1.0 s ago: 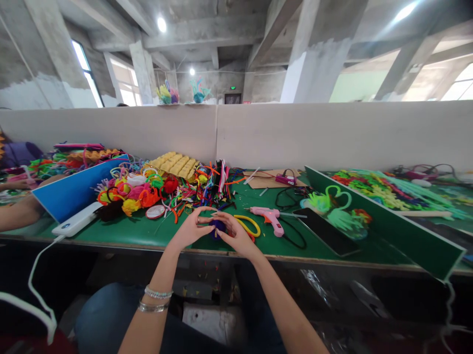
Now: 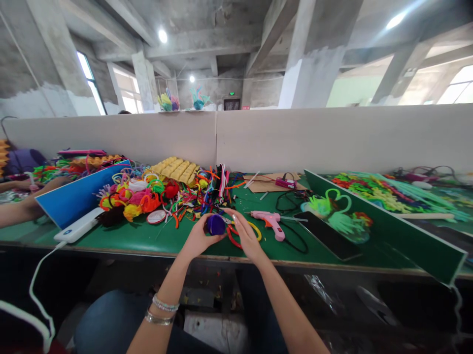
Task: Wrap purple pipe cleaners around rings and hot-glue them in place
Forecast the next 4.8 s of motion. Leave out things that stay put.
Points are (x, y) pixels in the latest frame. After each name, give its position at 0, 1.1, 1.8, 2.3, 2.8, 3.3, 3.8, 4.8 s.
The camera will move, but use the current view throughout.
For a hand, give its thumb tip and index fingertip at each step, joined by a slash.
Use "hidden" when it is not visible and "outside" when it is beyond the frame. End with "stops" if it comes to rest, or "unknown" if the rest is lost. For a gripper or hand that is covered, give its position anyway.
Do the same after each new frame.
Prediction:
purple pipe-cleaner-wrapped ring: (215, 225) (215, 223) (211, 218) stops
pink hot glue gun: (270, 220) (272, 215) (272, 199) (257, 202) (251, 205) (247, 207) (243, 209) (241, 211)
left hand: (226, 236)/(218, 217) (221, 236)/(215, 211) (222, 227)/(208, 210) (217, 222)/(207, 208) (212, 220)/(204, 205) (214, 221)/(208, 208) stops
right hand: (234, 219)/(225, 211) (268, 220)/(277, 220) (258, 213)/(274, 206) (249, 215)/(263, 206) (246, 216)/(258, 208) (245, 218)/(254, 210) (243, 220)/(250, 210) (244, 220)/(248, 210)

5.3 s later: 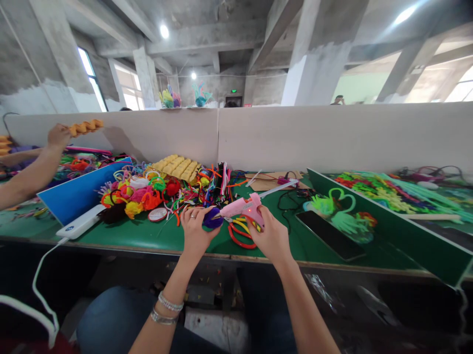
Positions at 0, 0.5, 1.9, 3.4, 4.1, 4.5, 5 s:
purple pipe-cleaner-wrapped ring: (213, 217) (213, 217) (213, 217) (171, 202) (182, 205) (186, 205) (179, 204)
pink hot glue gun: (245, 208) (247, 208) (252, 205) hidden (273, 218) stops
left hand: (219, 222)/(213, 208) (218, 222)/(213, 208) (221, 221)/(212, 208) (180, 202)/(167, 198) (192, 206)/(180, 200) (194, 207)/(183, 202) (189, 204)/(176, 201)

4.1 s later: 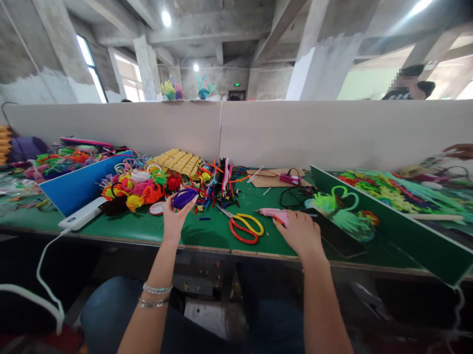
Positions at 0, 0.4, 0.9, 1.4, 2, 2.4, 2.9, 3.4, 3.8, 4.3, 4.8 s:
purple pipe-cleaner-wrapped ring: (184, 199) (187, 199) (181, 198) (181, 198) (182, 198) (182, 199) (183, 198) (184, 198) (184, 198) (186, 199) (208, 197)
left hand: (194, 200)/(182, 194) (196, 202)/(185, 196) (191, 198)/(178, 195) (190, 199)/(177, 195) (191, 199)/(179, 196) (191, 199)/(178, 195) (192, 199)/(179, 196) (194, 199)/(182, 197) (193, 199)/(181, 197) (196, 200)/(183, 197) (214, 199)/(208, 193)
right hand: (277, 220)/(286, 214) (245, 215)/(247, 204) (213, 218)/(209, 211) (206, 213)/(202, 209) (214, 200)/(211, 194) (212, 191)/(214, 191) (210, 191)/(211, 192) (231, 192)/(234, 192) (229, 195)/(231, 191) (226, 191)/(227, 186) (229, 182)/(229, 182)

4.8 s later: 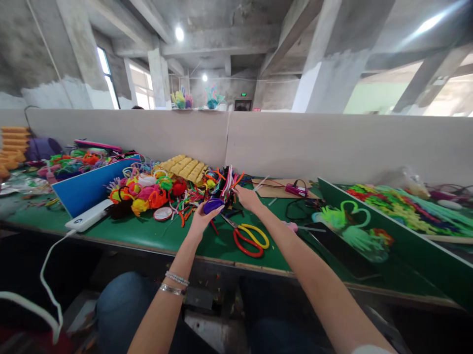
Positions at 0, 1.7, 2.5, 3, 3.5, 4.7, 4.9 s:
purple pipe-cleaner-wrapped ring: (213, 206) (243, 272) (228, 230) (229, 227) (228, 227) (231, 230) (231, 230)
long purple pipe cleaner: hidden (259, 262) (289, 255) (307, 263) (297, 259) (288, 251) (288, 252)
left hand: (219, 209)/(213, 202) (233, 295)/(256, 265) (236, 246)/(232, 223) (235, 239)/(237, 217) (231, 236)/(236, 217) (232, 236)/(237, 219) (231, 236)/(238, 220)
right hand: (234, 191)/(234, 191) (296, 213)/(291, 219) (279, 221)/(274, 221) (262, 228)/(259, 235) (249, 233)/(246, 237) (241, 234)/(240, 236) (241, 234)/(240, 235)

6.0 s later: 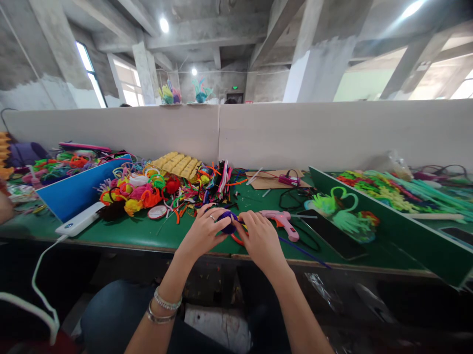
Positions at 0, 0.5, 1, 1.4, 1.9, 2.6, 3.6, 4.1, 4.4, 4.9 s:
purple pipe-cleaner-wrapped ring: (227, 222) (228, 222) (226, 220) (225, 219) (225, 219) (225, 219) (229, 225) (230, 230) stops
long purple pipe cleaner: (285, 240) (290, 237) (251, 224) (250, 223) (250, 223) (251, 224) (249, 230) (251, 231) stops
left hand: (227, 230)/(232, 222) (230, 231)/(231, 221) (229, 230)/(225, 221) (230, 231)/(220, 222) (231, 231)/(219, 219) (230, 231)/(212, 215) (232, 237)/(223, 223) (235, 242)/(231, 233) stops
right hand: (235, 220)/(239, 224) (238, 220)/(243, 223) (241, 224)/(243, 228) (243, 223)/(241, 228) (239, 223)/(239, 228) (243, 223)/(243, 231) (246, 228)/(248, 237) (247, 232)/(250, 241) stops

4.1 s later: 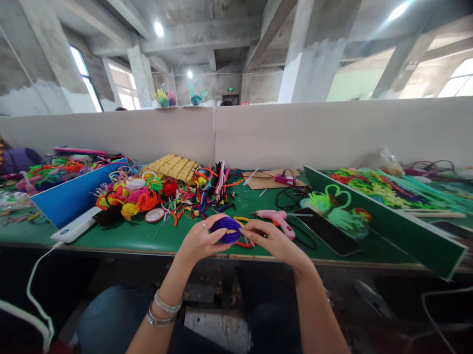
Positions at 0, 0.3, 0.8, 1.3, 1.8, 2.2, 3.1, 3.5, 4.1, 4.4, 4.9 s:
purple pipe-cleaner-wrapped ring: (226, 230) (227, 230) (228, 231) (226, 227) (226, 228) (223, 224) (226, 224) (222, 222) (223, 225) (225, 227) (222, 230)
long purple pipe cleaner: (246, 231) (247, 231) (248, 232) (249, 231) (249, 229) (248, 228) (278, 233) (251, 227) (255, 232) (248, 228) (273, 236)
left hand: (230, 242)/(227, 233) (231, 241)/(227, 234) (230, 241)/(227, 233) (231, 235)/(226, 217) (233, 236)/(232, 216) (233, 235)/(229, 214) (230, 234)/(233, 213) (230, 229)/(227, 209) (233, 234)/(226, 215) (233, 236)/(229, 218) (230, 237)/(227, 221)
right hand: (242, 232)/(246, 240) (243, 233)/(247, 241) (242, 233)/(245, 241) (241, 231)/(244, 239) (238, 227)/(238, 234) (242, 225)/(241, 233) (230, 227)/(235, 233) (239, 225)/(248, 236) (239, 228)/(248, 243) (240, 231)/(235, 227) (229, 227)/(234, 234)

